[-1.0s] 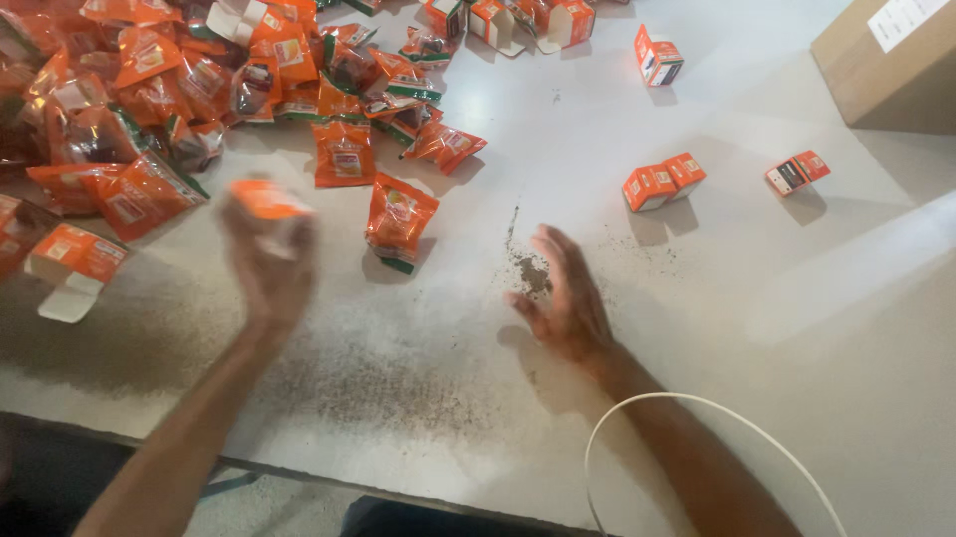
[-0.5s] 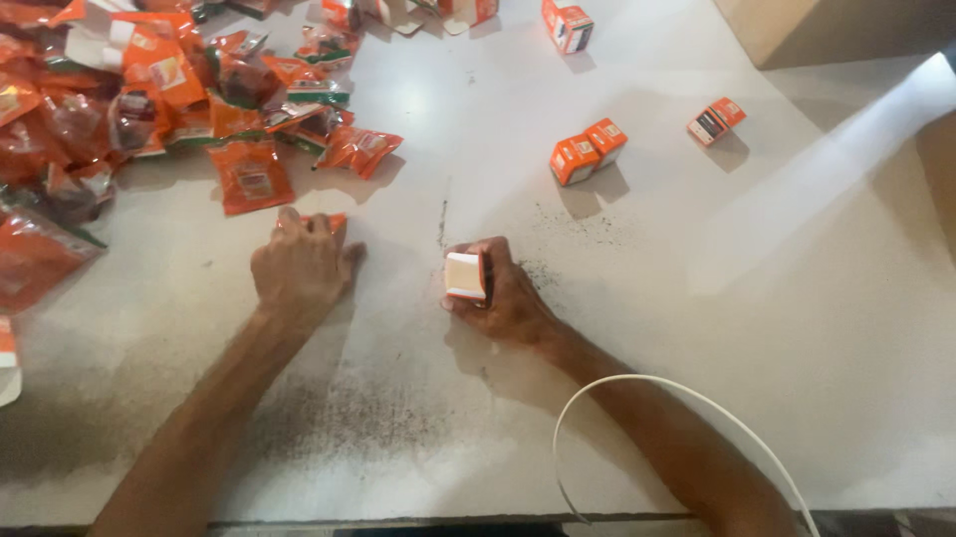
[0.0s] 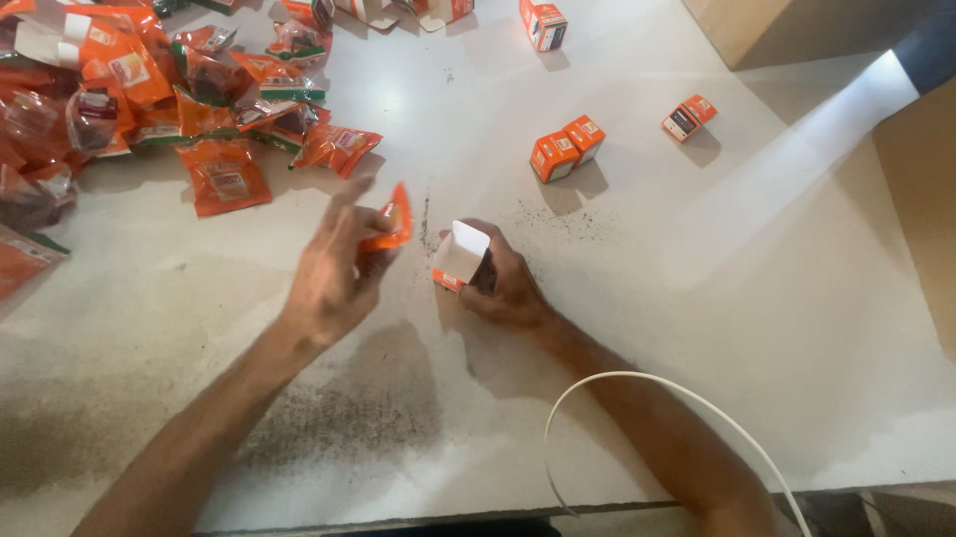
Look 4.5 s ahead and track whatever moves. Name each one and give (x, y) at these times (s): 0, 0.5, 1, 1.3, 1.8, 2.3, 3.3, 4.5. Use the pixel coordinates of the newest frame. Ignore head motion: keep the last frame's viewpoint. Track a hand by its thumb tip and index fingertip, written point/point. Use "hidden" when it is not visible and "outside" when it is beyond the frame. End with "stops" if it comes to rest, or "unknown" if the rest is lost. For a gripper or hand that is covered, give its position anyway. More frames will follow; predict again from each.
small orange carton: (462, 260) (448, 258) (441, 268) (443, 268) (440, 272) (445, 273) (527, 146) (527, 146)
orange plastic pouch: (390, 225) (458, 274) (441, 262) hidden hidden hidden hidden hidden
open orange carton with long flap: outside outside outside outside outside outside outside (394, 15)
left hand: (388, 249)/(376, 224) (444, 294)/(453, 260) (443, 260)/(423, 235) (441, 261)/(441, 240) (441, 264)/(448, 250) (441, 289)/(446, 268) (432, 294)/(433, 268) (414, 41)/outside
right hand: (456, 285)/(462, 223) (448, 297)/(447, 260) (447, 295)/(446, 242) (449, 297)/(443, 247) (445, 296)/(448, 265) (456, 292)/(474, 259) (514, 224)/(522, 186) (501, 240)/(502, 217)

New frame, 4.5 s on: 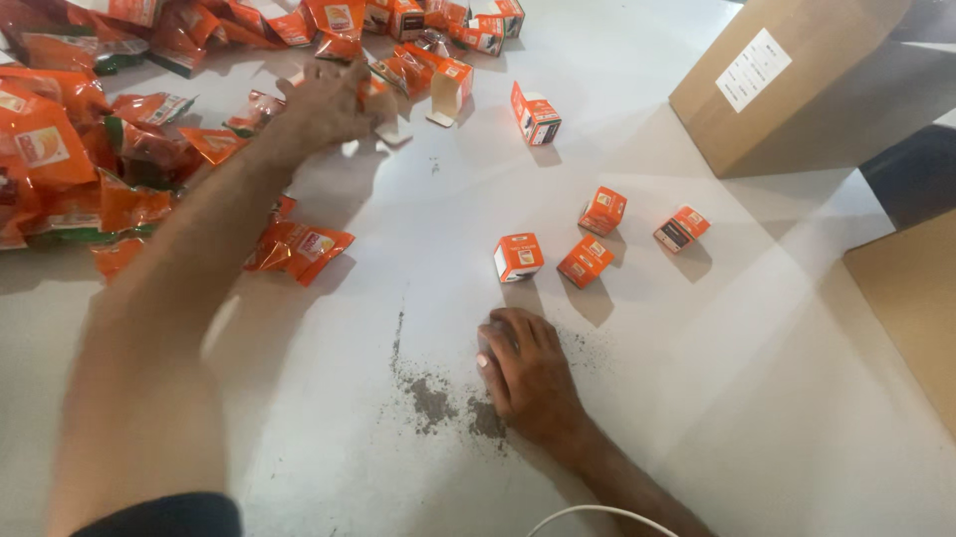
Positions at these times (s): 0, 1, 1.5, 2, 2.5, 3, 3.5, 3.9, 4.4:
small orange carton: (450, 88) (411, 257) (430, 388) (451, 431) (444, 427) (422, 430) (420, 439) (424, 451) (431, 448)
orange plastic pouch: (303, 249) (303, 249) (287, 279) (371, 507) (425, 469) (423, 442) (412, 455) hidden hidden
open orange carton with long flap: (379, 104) (282, 228) (293, 258) stops
orange and white carton: hidden (273, 181) (250, 190) stops
orange pouch with green edge: (409, 69) (356, 195) (363, 223) stops
left hand: (398, 125)/(374, 66) (412, 263)/(441, 210) (306, 290)/(282, 249) (389, 450)/(379, 425) (429, 460)/(437, 406) (420, 405)/(408, 366) (402, 405)/(419, 400) (412, 433)/(424, 402) (425, 454)/(420, 437)
right hand: (483, 357)/(484, 331) (472, 360)/(486, 308) (447, 384)/(439, 332) (436, 442)/(445, 399) (432, 448)/(444, 400) (428, 450)/(451, 389) (438, 445)/(432, 403) (435, 451)/(443, 420) (442, 446)/(449, 416)

